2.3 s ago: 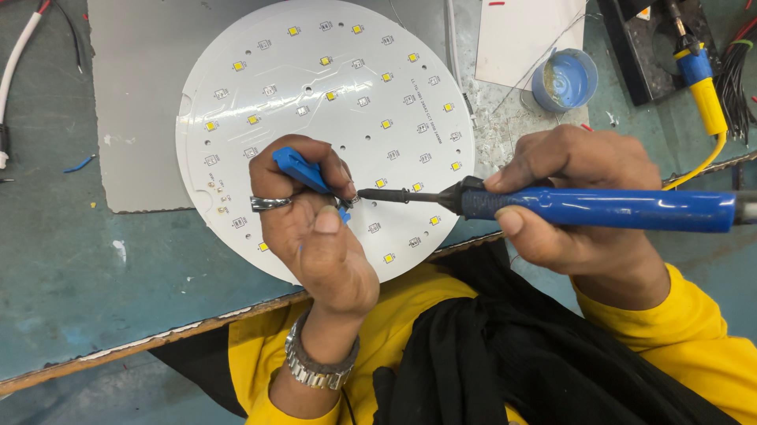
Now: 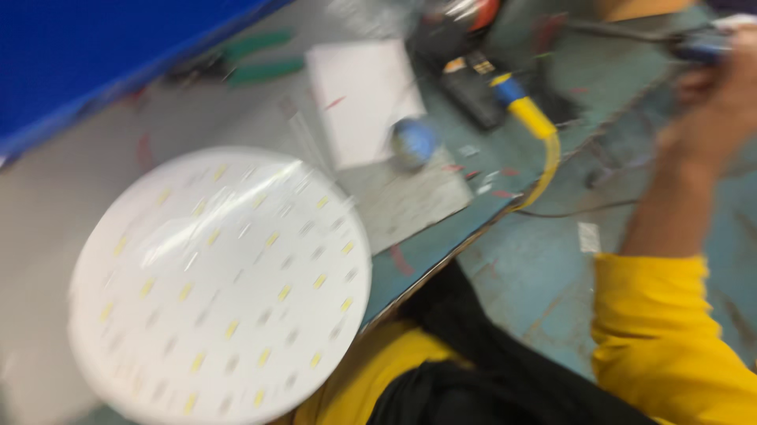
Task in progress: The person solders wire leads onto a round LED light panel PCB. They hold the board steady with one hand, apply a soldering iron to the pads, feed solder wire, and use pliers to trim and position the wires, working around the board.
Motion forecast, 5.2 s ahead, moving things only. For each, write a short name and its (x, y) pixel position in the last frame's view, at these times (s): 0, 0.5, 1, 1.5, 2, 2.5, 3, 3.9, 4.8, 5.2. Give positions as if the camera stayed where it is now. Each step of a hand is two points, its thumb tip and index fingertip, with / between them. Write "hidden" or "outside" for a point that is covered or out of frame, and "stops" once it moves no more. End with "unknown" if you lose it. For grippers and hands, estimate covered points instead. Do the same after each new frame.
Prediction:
blue soldering iron: (700, 45) outside hidden hidden hidden (492, 34) stops
blue-handled cutting pliers: hidden hidden outside (224, 365) (335, 243) (281, 295) (277, 304) (265, 332) (281, 306) (277, 309)
right hand: (722, 44)/(721, 51) outside (455, 198)/(437, 168) (276, 406)/(248, 273) (424, 251)/(313, 146) (347, 284)/(277, 224) (344, 310)/(282, 249) (320, 335)/(280, 297) (342, 301)/(291, 260) (332, 300)/(286, 265)

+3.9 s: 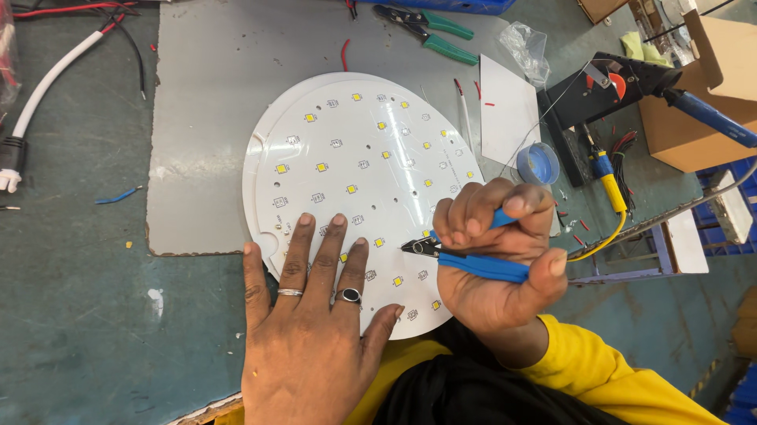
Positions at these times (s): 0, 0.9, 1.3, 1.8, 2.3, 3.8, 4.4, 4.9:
blue-handled cutting pliers: (471, 248) (481, 233) (477, 234) (537, 250) (558, 269) (476, 228) (476, 237) (544, 221)
round white LED panel: (370, 209) (371, 209) (370, 209) (377, 208) (388, 212) (367, 209) (367, 208) (377, 207)
left hand: (394, 308)/(355, 250) (397, 308)/(357, 250) (396, 309)/(356, 248) (438, 310)/(397, 252) (513, 301)/(513, 269) (402, 307)/(362, 252) (402, 308)/(363, 251) (424, 312)/(381, 234)
right hand: (571, 259)/(509, 220) (588, 240)/(518, 196) (577, 237)/(512, 198) (670, 240)/(578, 192) (634, 218)/(610, 209) (565, 217)/(512, 172) (563, 229)/(520, 194) (650, 219)/(601, 172)

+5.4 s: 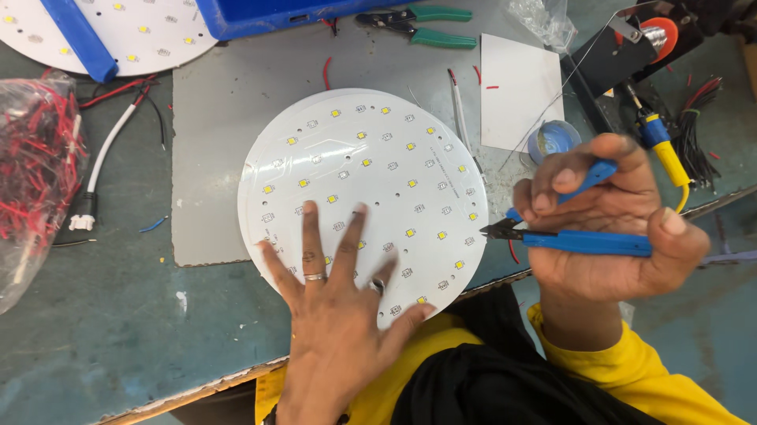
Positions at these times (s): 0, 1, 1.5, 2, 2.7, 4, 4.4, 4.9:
blue-handled cutting pliers: (558, 221) (618, 220) (545, 98) (477, 70) (411, 43) (418, 47) stops
left hand: (421, 307)/(386, 268) outside/(429, 349) (330, 355)/(297, 325) (352, 345)/(324, 305) (332, 346)/(304, 309) (336, 349)/(310, 308) (445, 269)/(426, 233) (495, 250)/(479, 242)
right hand: (679, 218)/(601, 168) (750, 245)/(669, 168) (562, 91)/(530, 61) unknown

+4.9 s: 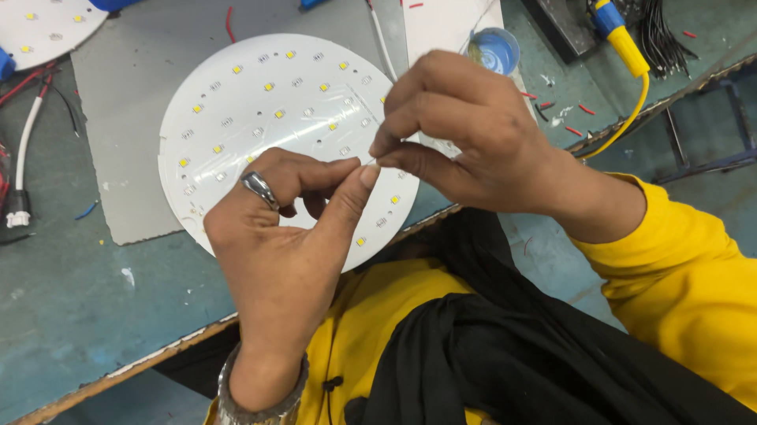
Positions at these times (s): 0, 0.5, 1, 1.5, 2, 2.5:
small blue flux cup: (492, 53) (492, 53) (492, 53) (492, 53) (492, 53) (472, 108)
short piece of solder wire: (374, 162) (405, 171) (379, 176) (386, 182) (371, 196) (429, 131)
left hand: (368, 172)/(354, 166) (369, 198)/(360, 198) (377, 213)/(369, 202) (381, 218)/(376, 207) (356, 225)/(352, 220) (427, 163)/(428, 152)
right hand: (382, 158)/(388, 137) (445, 146)/(463, 133) (416, 201)/(403, 161) (423, 203)/(412, 166) (484, 103)/outside (465, 153)/(556, 46)

